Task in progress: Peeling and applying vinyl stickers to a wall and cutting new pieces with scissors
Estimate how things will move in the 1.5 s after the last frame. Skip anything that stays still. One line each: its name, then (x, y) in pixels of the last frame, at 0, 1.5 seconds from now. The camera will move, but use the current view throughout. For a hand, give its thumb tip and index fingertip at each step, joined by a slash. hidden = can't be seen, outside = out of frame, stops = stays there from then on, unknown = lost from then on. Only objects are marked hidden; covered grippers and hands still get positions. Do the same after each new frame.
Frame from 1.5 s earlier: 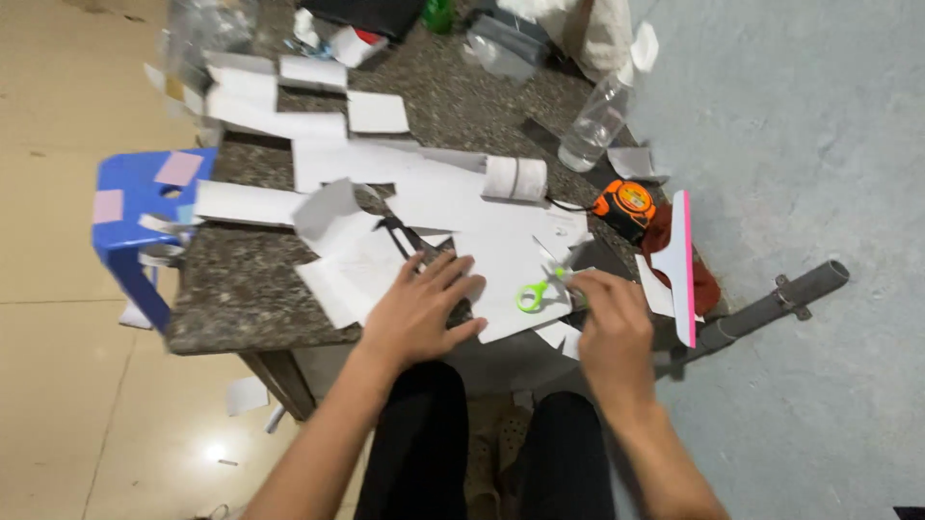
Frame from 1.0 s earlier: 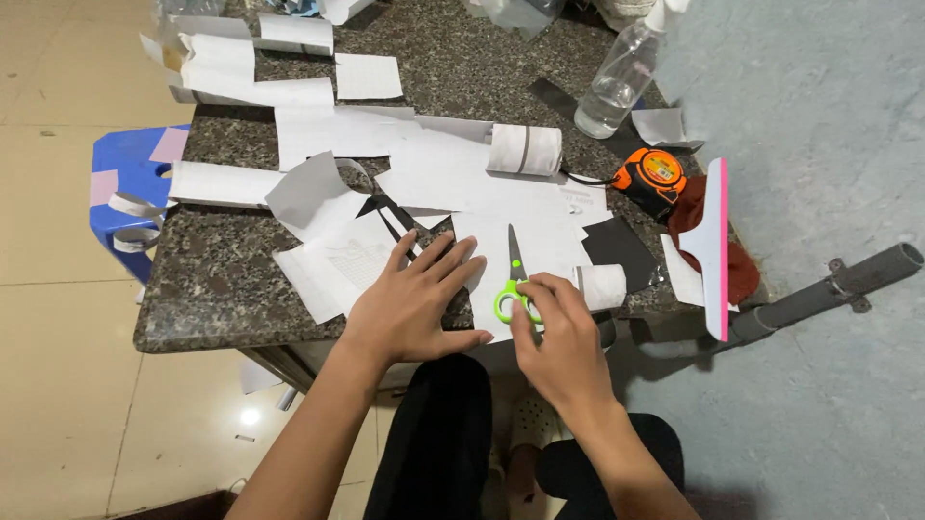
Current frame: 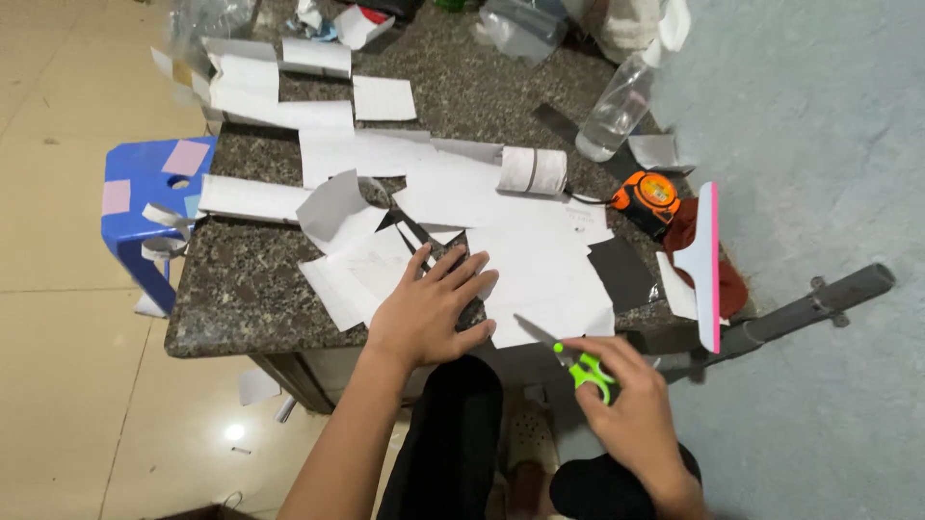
green-handled scissors: (568, 357) (597, 382)
right hand: (587, 384)/(564, 346) (606, 416)/(596, 373)

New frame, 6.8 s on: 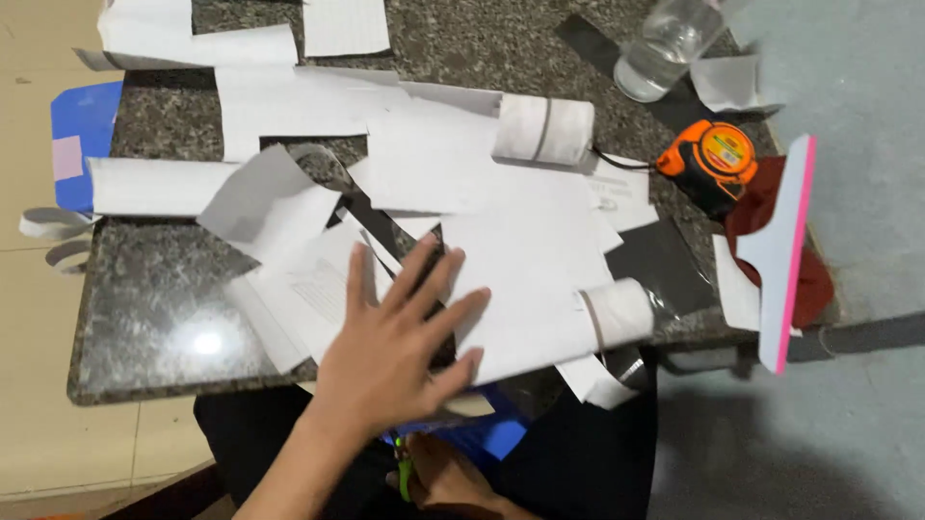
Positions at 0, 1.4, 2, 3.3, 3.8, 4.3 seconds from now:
green-handled scissors: hidden (656, 379) (672, 417) hidden hidden (582, 465)
large grid-backed vinyl sheet with curled ends: (484, 209) (487, 203) (495, 237) (497, 238) (495, 236) (501, 244)
left hand: (481, 355)/(481, 296) (482, 390)/(513, 385) (570, 397)/(568, 419) (567, 400)/(566, 419) (564, 399)/(571, 430) (569, 415)/(566, 430)

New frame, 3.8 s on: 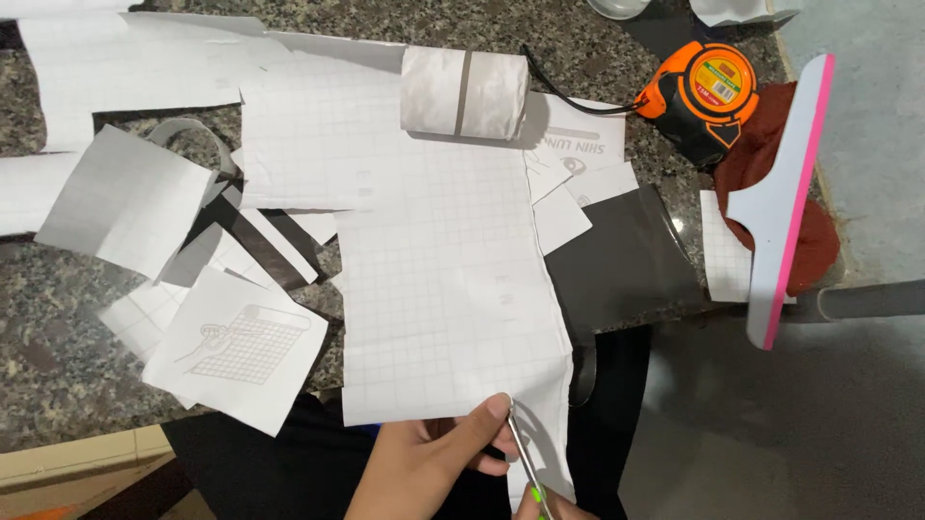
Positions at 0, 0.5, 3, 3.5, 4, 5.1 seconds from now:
green-handled scissors: hidden (537, 453) hidden (475, 490) stops
left hand: (503, 400)/(513, 433) (512, 416)/(510, 430) (426, 416)/(431, 466) (424, 417)/(425, 468) (424, 416)/(423, 467) (422, 414)/(429, 459)

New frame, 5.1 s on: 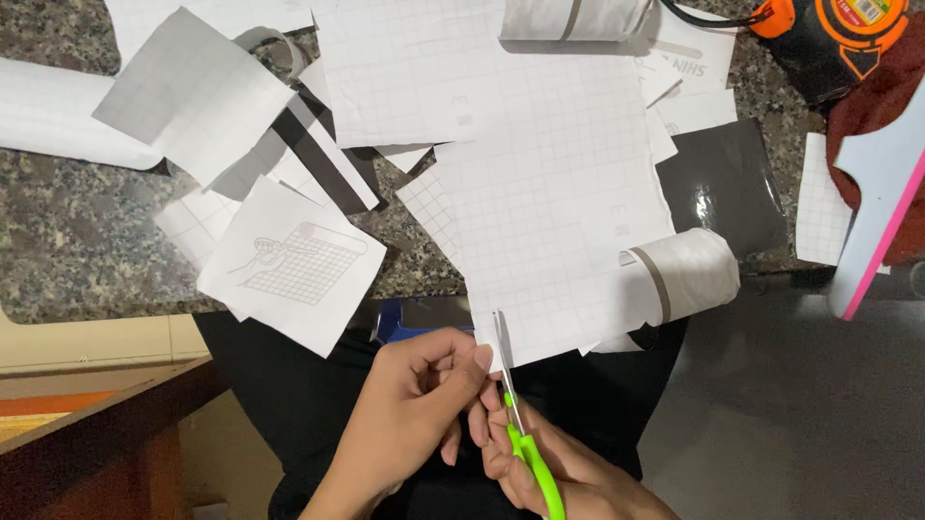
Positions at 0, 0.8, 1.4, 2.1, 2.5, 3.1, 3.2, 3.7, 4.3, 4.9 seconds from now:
left hand: (493, 350)/(494, 394) (491, 351)/(493, 390) (485, 343)/(482, 374) (496, 349)/(490, 392) (495, 348)/(489, 391) (493, 349)/(487, 393) (493, 348)/(489, 394) (494, 351)/(485, 396) (486, 331)/(487, 367) (485, 335)/(477, 380)
right hand: (499, 395)/(492, 409) (505, 468)/(482, 386) (496, 464)/(468, 409) (495, 390)/(492, 434) (495, 392)/(495, 412) (500, 446)/(468, 421) (498, 448)/(465, 419) (499, 457)/(470, 433) (502, 448)/(508, 460) (504, 452)/(496, 450)

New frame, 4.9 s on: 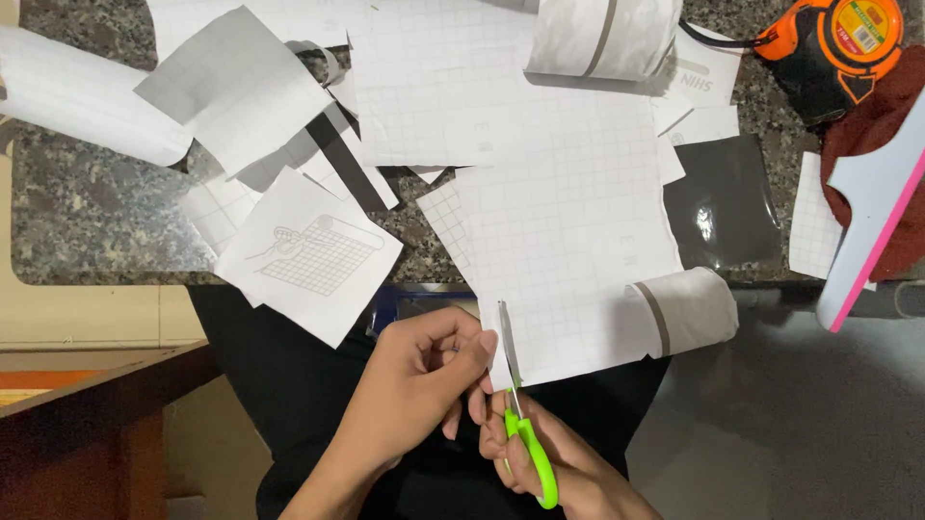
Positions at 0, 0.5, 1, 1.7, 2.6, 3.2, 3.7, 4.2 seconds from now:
left hand: (496, 336)/(485, 377) (497, 334)/(484, 379) (497, 335)/(486, 379) (492, 332)/(496, 349) (498, 323)/(491, 361) stops
right hand: (507, 443)/(497, 439) (500, 432)/(484, 429) (502, 436)/(497, 439) (504, 433)/(512, 445) (497, 401)/(487, 452) (491, 418)/(497, 456) (491, 419)/(494, 455) (484, 416)/(490, 451)

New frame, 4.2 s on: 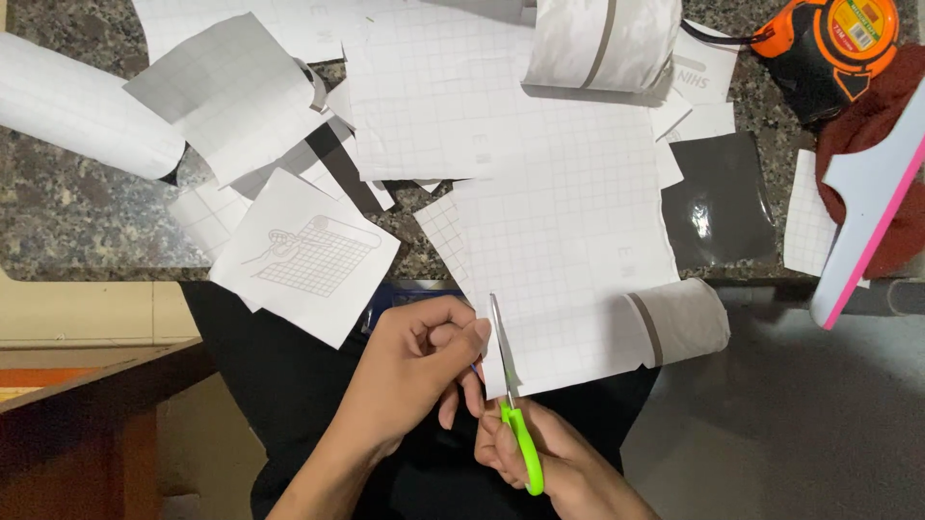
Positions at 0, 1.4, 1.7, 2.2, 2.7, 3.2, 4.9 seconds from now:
large grid-backed vinyl sheet with curled ends: (523, 176) (522, 178) (521, 185) (522, 190) (522, 190) (522, 187) (501, 134)
left hand: (492, 326)/(488, 357) (483, 301)/(474, 343) (484, 306)/(470, 351) (485, 311)/(471, 354) (486, 310)/(469, 356) (488, 306)/(468, 354) (482, 275)/(461, 320)
right hand: (481, 414)/(488, 446) (486, 423)/(502, 448) (487, 423)/(501, 453) (487, 425)/(501, 454) (489, 425)/(503, 451) (486, 424)/(503, 448) (613, 466)/(652, 453)

